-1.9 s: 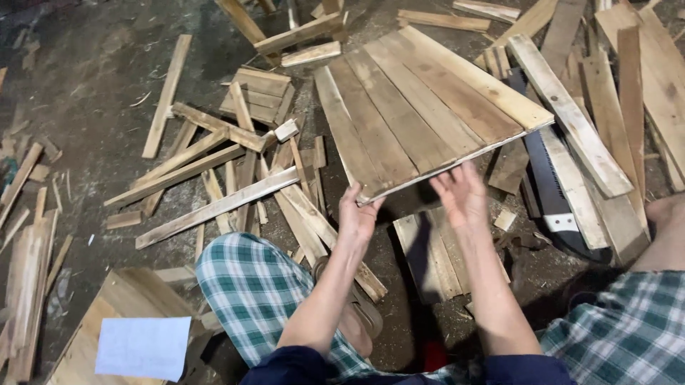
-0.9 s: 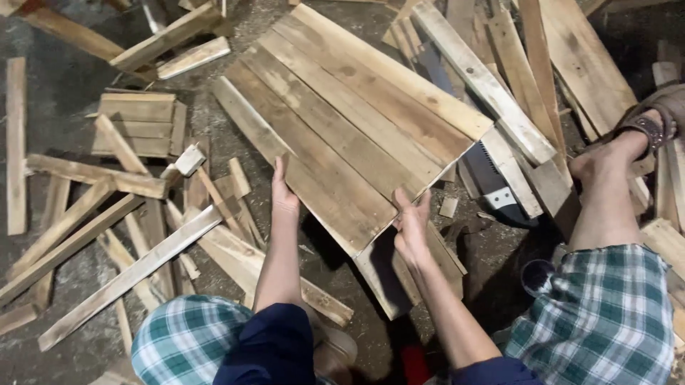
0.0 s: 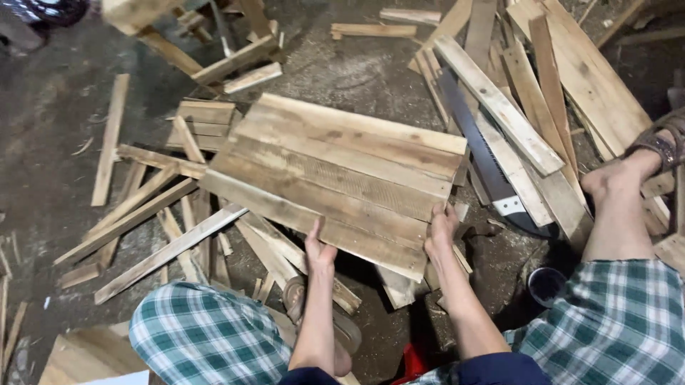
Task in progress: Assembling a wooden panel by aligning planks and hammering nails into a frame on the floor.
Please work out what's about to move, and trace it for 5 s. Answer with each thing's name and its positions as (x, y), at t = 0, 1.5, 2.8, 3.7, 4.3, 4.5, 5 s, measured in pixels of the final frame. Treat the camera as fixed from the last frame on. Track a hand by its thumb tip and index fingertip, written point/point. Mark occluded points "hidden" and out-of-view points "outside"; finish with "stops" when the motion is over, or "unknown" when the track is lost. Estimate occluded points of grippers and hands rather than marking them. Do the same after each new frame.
large wooden plank panel: (337, 180) (333, 194) (315, 136) (337, 104) (371, 122) (400, 122) (420, 125)
left hand: (321, 216)/(321, 211) (337, 235)/(347, 235) (266, 193)/(263, 185) (291, 204)/(275, 182) (314, 232)/(309, 204) (319, 241)/(317, 202) (242, 204)/(268, 203)
right hand: (442, 201)/(444, 198) (436, 197)/(441, 189) (460, 199)/(461, 193) (425, 222)/(430, 221) (542, 135)/(540, 99) (531, 136)/(524, 117) (532, 166)/(546, 154)

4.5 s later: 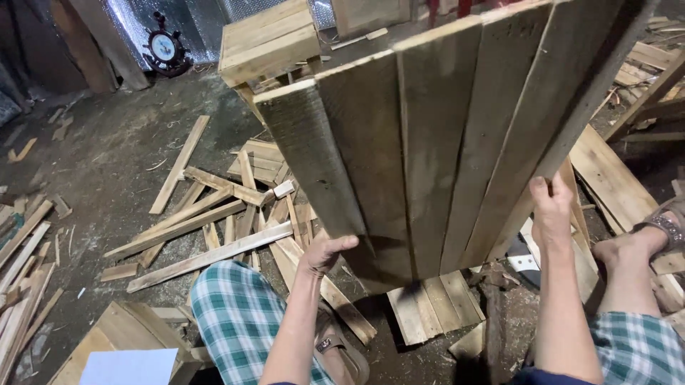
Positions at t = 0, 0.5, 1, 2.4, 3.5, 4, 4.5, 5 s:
large wooden plank panel: (433, 155) (450, 155) (452, 148) (386, 162) (350, 211) (351, 201) (352, 216) (358, 225)
left hand: (357, 238)/(358, 212) (315, 185)/(328, 194) (350, 174)/(337, 159) (340, 68)/(324, 72) (389, 150)/(384, 160) (375, 136)/(365, 151) (393, 153)/(389, 165) (392, 191)/(389, 171)
right hand: (536, 175)/(533, 165) (540, 204)/(552, 198) (530, 209)/(563, 217) (399, 239)/(405, 233) (410, 312)/(407, 311) (407, 311)/(413, 313) (463, 276)/(468, 277) (451, 277)/(475, 274)

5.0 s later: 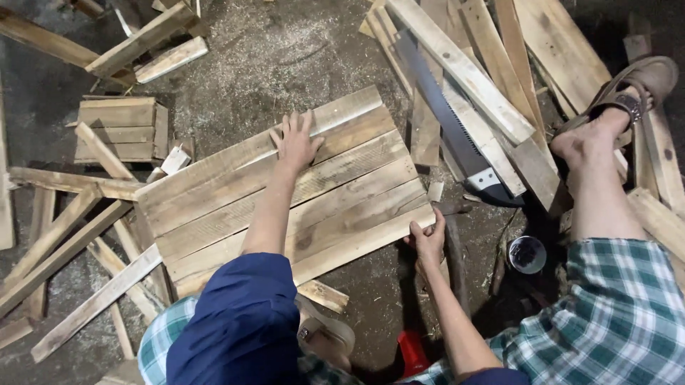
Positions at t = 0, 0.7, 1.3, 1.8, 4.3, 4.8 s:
large wooden plank panel: (294, 196) (292, 209) (293, 202) (295, 197) (301, 192) (312, 185)
left hand: (324, 139)/(312, 111) (386, 256)/(372, 220) (345, 259)/(356, 219) (251, 241)/(244, 223) (157, 307)/(146, 303) (161, 304)/(156, 298)
right hand: (414, 221)/(437, 208) (411, 229)/(431, 211) (410, 219)/(434, 209) (413, 216)/(434, 201) (416, 198)/(420, 194) (430, 194)/(437, 188)

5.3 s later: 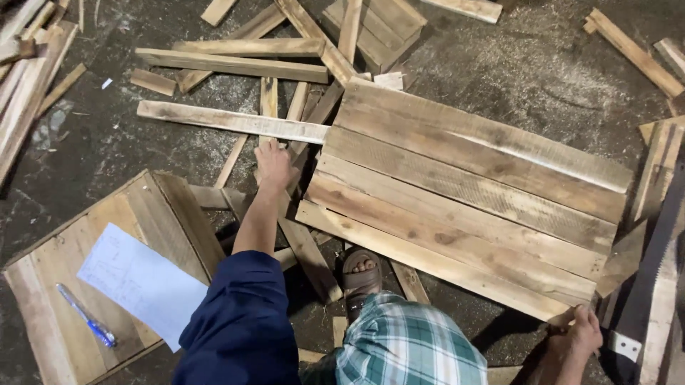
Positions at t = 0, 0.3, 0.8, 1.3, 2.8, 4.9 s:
large wooden plank panel: (466, 195) (463, 207) (456, 205) (457, 203) (469, 206) hidden
long whitish wooden slat: (233, 121) (240, 125) (228, 110) (180, 59) (256, 63) (256, 63)
long tan wooden batten: (232, 65) (232, 65) (240, 64) outside outside outside
left hand: (298, 171)/(282, 165) (298, 175)/(286, 171) (309, 178)/(288, 165) (270, 147)/(247, 128) (239, 150)/(236, 137) outside
right hand: (577, 310)/(574, 312) (577, 309)/(577, 308) (574, 306)/(577, 307) (568, 305)/(572, 306) (559, 296)/(565, 299) unknown

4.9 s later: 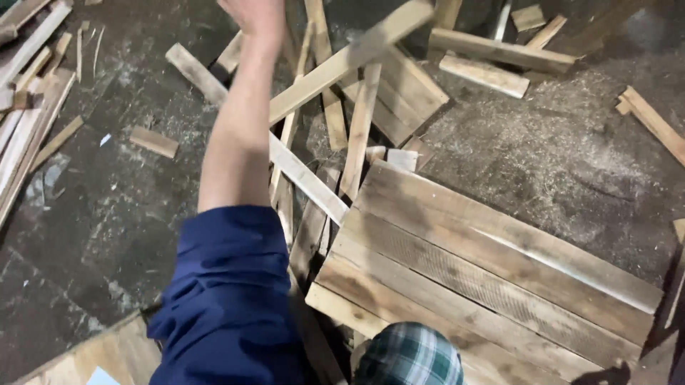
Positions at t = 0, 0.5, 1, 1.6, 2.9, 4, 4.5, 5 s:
flat wooden slat: (327, 91) (324, 65) (310, 81) outside outside (484, 257) (548, 370) (577, 383)
left hand: outside (341, 131)/(319, 120) (299, 98)/(310, 107) outside outside (471, 342)/(469, 323) outside outside

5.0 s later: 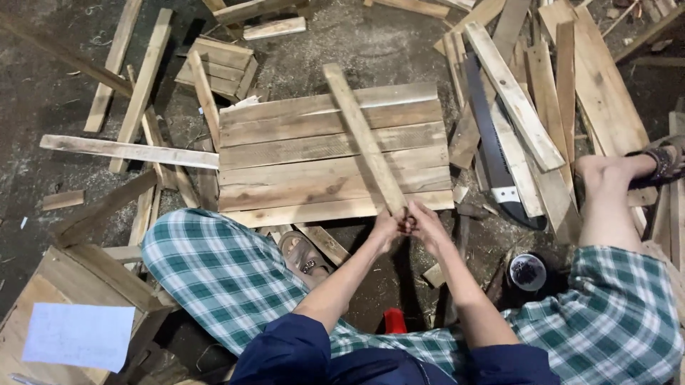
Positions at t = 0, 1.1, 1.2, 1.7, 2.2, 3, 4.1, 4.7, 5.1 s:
flat wooden slat: (365, 141) (354, 103) (355, 103) (356, 104) (356, 106) (351, 103) (356, 113) stops
hand saw with black handle: (492, 150) (490, 153) (490, 152) (506, 138) (519, 131) (516, 122) stops
left hand: (403, 209)/(402, 208) (348, 191)/(331, 185) (348, 191)/(331, 184) (348, 194)/(333, 186) (350, 192)/(333, 186) (355, 180)/(354, 186) (351, 201)/(344, 198) stops
right hand: (406, 201)/(405, 202) (524, 207)/(509, 213) (519, 207)/(505, 211) (529, 204)/(514, 201) (493, 189)/(498, 188) (474, 194)/(487, 173) (451, 164)/(452, 171) (549, 182)/(555, 179) (539, 191)/(550, 201)

